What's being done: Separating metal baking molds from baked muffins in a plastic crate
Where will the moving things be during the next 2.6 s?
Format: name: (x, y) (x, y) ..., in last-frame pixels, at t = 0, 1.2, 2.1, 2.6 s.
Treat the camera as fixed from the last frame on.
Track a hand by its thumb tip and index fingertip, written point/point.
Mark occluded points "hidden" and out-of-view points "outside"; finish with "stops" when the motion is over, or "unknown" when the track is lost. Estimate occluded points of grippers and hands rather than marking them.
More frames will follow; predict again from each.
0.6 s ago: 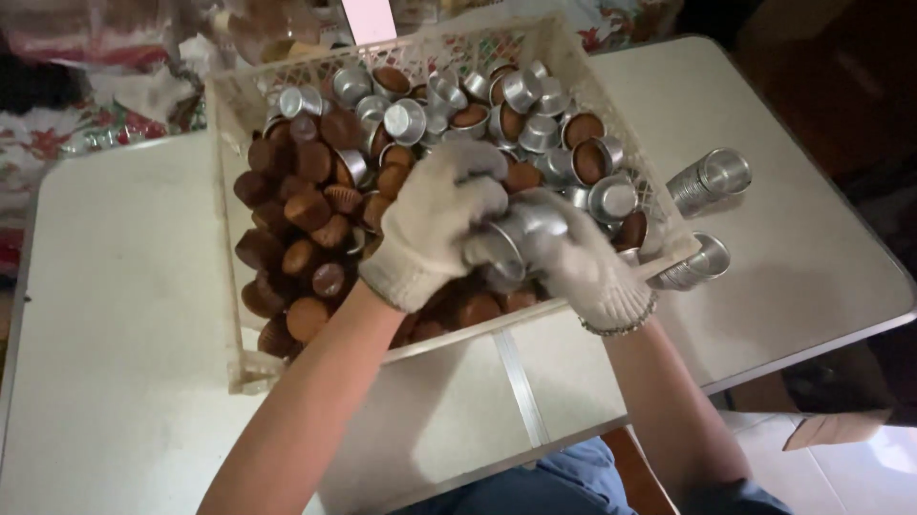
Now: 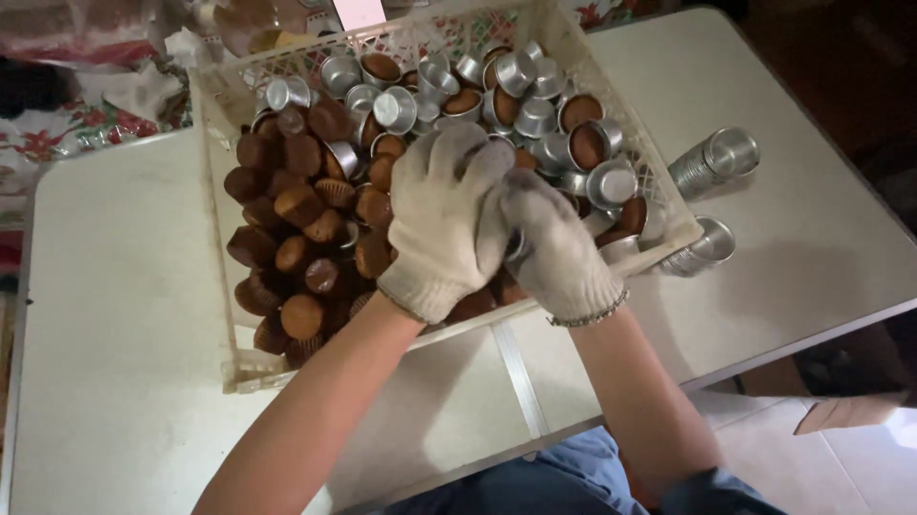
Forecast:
stack of nested metal molds: (513, 243) (505, 242) (464, 172) (461, 220)
small bunch of metal baking molds: (396, 109) hidden (386, 170) (406, 168)
left hand: (508, 185)/(514, 163) (434, 139)/(427, 89) (437, 210)/(417, 180) (443, 210)/(413, 175)
right hand: (465, 251)/(482, 192) (475, 270)/(483, 207) (415, 208)/(429, 148) (417, 264)/(415, 198)

